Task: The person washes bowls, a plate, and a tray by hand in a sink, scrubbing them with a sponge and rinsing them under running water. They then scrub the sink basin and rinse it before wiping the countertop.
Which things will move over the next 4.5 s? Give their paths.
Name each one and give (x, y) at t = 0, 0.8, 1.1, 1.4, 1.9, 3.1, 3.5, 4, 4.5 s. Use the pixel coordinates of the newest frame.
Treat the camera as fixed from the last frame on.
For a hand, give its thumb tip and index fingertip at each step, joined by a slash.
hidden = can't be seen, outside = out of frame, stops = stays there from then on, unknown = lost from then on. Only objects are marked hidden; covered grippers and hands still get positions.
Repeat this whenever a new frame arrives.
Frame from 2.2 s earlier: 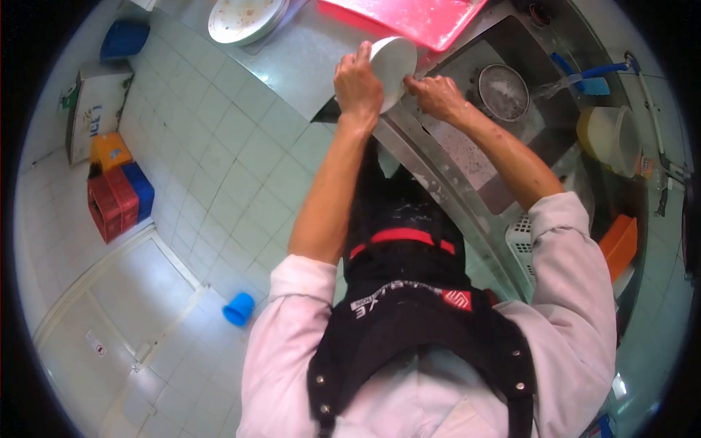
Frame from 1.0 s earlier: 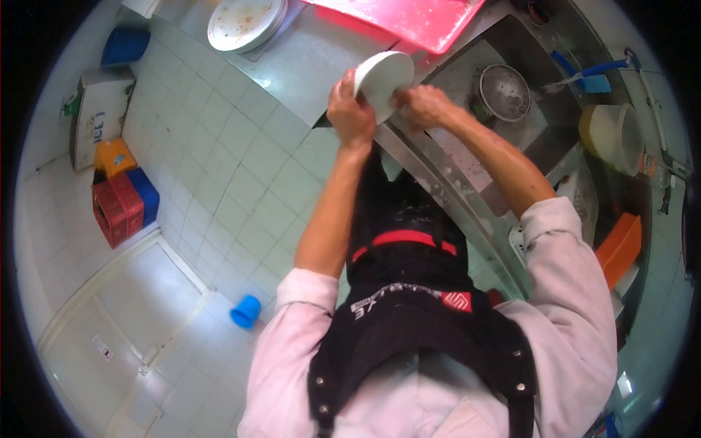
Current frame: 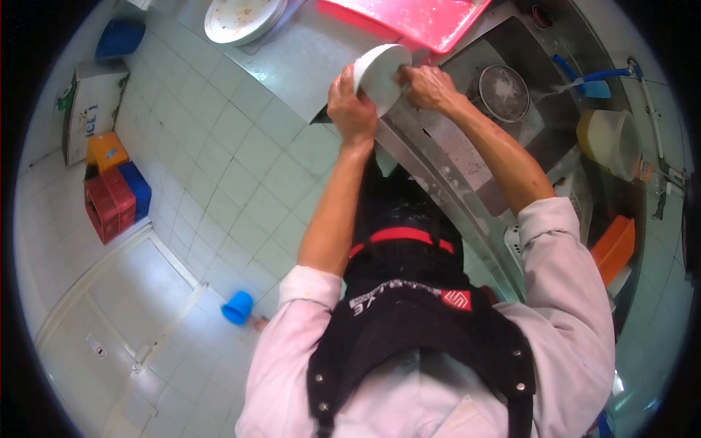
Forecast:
white bowl: (381, 79) (379, 82) (380, 81) (379, 80) (383, 82) (380, 81) (398, 104) (512, 92) (547, 86)
brown scouring sponge cloth: (403, 77) (400, 84) (387, 103) (381, 109) (397, 98) (389, 106) (541, 103) hidden hidden
left hand: (358, 81)/(353, 63) (362, 83)/(348, 72) (364, 85)/(349, 74) (362, 79)/(347, 70) (366, 86)/(349, 76) (361, 83)/(347, 73) (366, 97)/(365, 88) (495, 86)/(493, 72) (530, 79)/(536, 62)
right hand: (410, 86)/(403, 79) (400, 97)/(396, 93) (389, 105)/(384, 101) (388, 111)/(383, 108) (397, 108)/(391, 104) (396, 108)/(393, 106) (546, 90)/(538, 92) (603, 129)/(604, 120) (589, 142)/(587, 129)

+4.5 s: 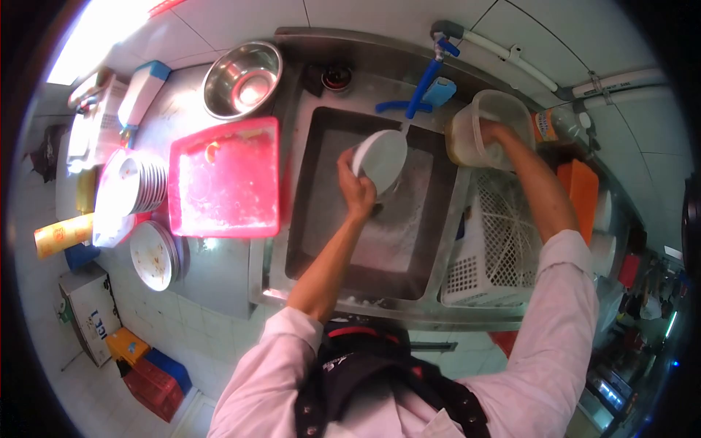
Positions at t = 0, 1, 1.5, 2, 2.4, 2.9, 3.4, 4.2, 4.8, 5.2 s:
white bowl: (380, 162) (343, 233) (333, 247) (330, 249) (328, 249) (306, 257) (310, 258) (265, 278) (256, 277) (246, 291)
brown scouring sponge cloth: hidden (361, 237) (356, 260) (353, 242) (357, 237) (382, 242) (347, 240) (296, 246) (325, 246) (282, 270)
left hand: (360, 173)/(354, 149) (318, 238)/(309, 225) (308, 252)/(298, 237) (307, 254)/(302, 235) (308, 258)/(302, 236) (282, 260)/(275, 243) (292, 267)/(285, 251) (247, 278)/(239, 267) (235, 278)/(226, 271) (232, 292)/(219, 285)
right hand: (473, 146)/(465, 130) (360, 230)/(363, 222) (358, 248)/(350, 230) (361, 237)/(363, 223) (366, 234)/(369, 214) (385, 233)/(387, 221) (345, 234)/(346, 215) (293, 246)/(299, 228) (318, 234)/(328, 214) (280, 274)/(282, 255)

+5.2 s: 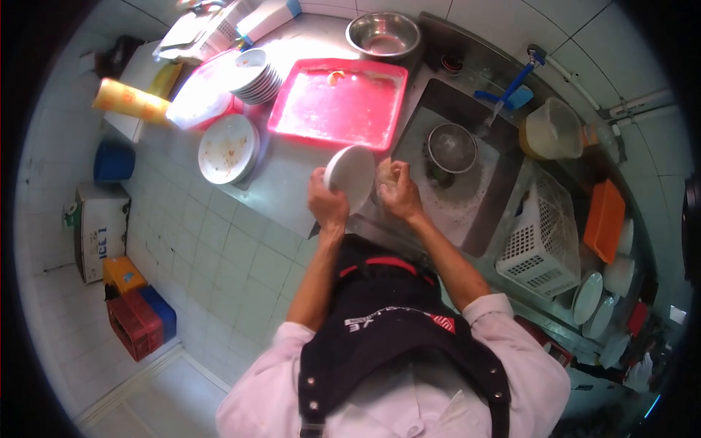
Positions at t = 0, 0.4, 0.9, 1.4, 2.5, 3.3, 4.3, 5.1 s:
brown scouring sponge cloth: (387, 176) (362, 190) (369, 180) (360, 189) (364, 189) (365, 188) (361, 204) (387, 189)
left hand: (334, 177)/(325, 165) (334, 188)/(328, 170) (332, 188)/(329, 170) (334, 190)/(327, 173) (335, 189)/(327, 174) (335, 185)/(328, 172) (338, 188)/(328, 174) (340, 193)/(334, 179)
right hand: (382, 181)/(394, 162) (360, 198)/(354, 184) (373, 189)/(369, 172) (367, 193)/(356, 184) (369, 197)/(355, 191) (373, 195)/(359, 192) (374, 208)/(356, 202) (396, 194)/(380, 189)

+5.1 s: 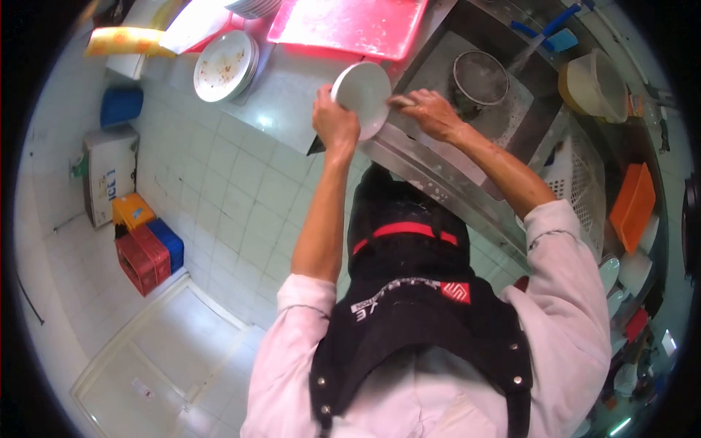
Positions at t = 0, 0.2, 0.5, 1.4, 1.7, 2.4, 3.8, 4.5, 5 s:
white bowl: (360, 101) (374, 103) (410, 94) (467, 109) (468, 93) (475, 108) (467, 104) (492, 89) (449, 119)
brown scouring sponge cloth: (400, 103) (460, 79) (447, 89) (437, 118) (465, 117) (461, 130) (520, 109) (520, 118) (554, 148)
left hand: (342, 102)/(334, 86) (353, 111)/(347, 96) (377, 90)/(383, 87) (449, 83)/(457, 98) (447, 77)/(447, 75) (452, 91)/(455, 83) (453, 74)/(454, 74) (467, 84)/(464, 79) (433, 108)/(431, 96)
right hand: (410, 110)/(391, 102) (460, 90)/(457, 78) (452, 97)/(454, 82) (447, 120)/(441, 111) (470, 124)/(472, 116) (462, 131)/(461, 127) (527, 117)/(526, 105) (506, 101)/(523, 99) (556, 142)/(570, 138)

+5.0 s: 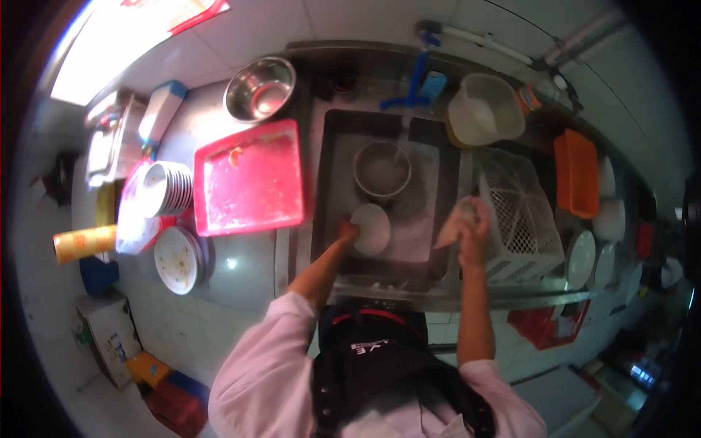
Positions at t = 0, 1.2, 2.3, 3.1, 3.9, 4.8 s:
white bowl: (370, 229) (402, 223) stops
brown scouring sponge cloth: (460, 221) (504, 95) (361, 154) (370, 144) (354, 159) (345, 168)
red plastic tray: (249, 178) (257, 200) (391, 211) (382, 219) (367, 227) (373, 240)
left hand: (354, 223)/(348, 211) (240, 237)/(238, 233) (347, 209)/(346, 197) (349, 218)/(348, 206) (325, 227)/(326, 212) (326, 236)/(330, 222)
right hand: (459, 215)/(472, 199) (494, 95)/(488, 88) (360, 154)/(353, 145) (370, 130)/(372, 135) (355, 160)/(355, 148) (346, 157)/(356, 151)

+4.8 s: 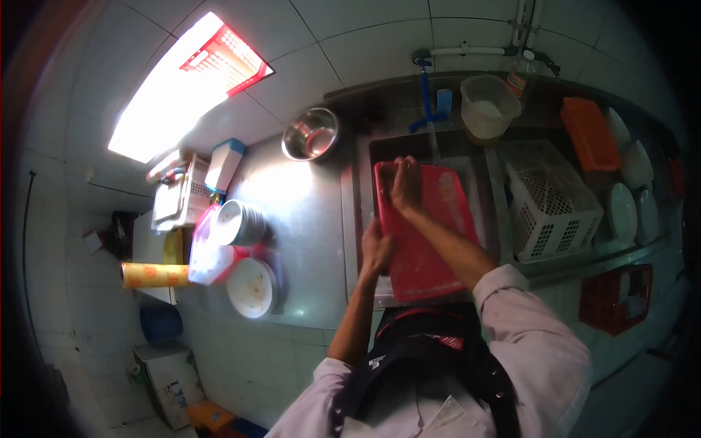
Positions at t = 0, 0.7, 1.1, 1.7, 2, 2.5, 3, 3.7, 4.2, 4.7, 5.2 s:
brown scouring sponge cloth: (392, 175) (388, 180) (383, 182) (390, 188) (382, 224) (391, 241) (407, 238) (418, 246) (423, 244) (444, 221) (416, 208)
red plastic tray: (427, 230) (425, 231) (428, 231) (429, 233) (408, 216) (404, 201) (410, 188) (409, 195) (409, 196) (406, 196) (436, 185)
left hand: (387, 230)/(388, 219) (386, 238)/(386, 225) (392, 236)/(391, 224) (390, 238)/(389, 221) (375, 228)/(373, 218) (374, 206)/(370, 207) (381, 196)/(378, 200) (377, 192)/(375, 195) (376, 199)/(376, 199) (375, 201)/(373, 200) (397, 203)/(409, 201)
right hand: (391, 166)/(397, 160) (391, 184)/(387, 171) (383, 185)/(375, 177) (396, 196)/(386, 186) (402, 231)/(386, 221) (413, 246)/(395, 236) (415, 242)/(402, 237) (419, 258)/(414, 245) (427, 253)/(419, 243) (442, 229)/(439, 224) (420, 218)/(414, 208)

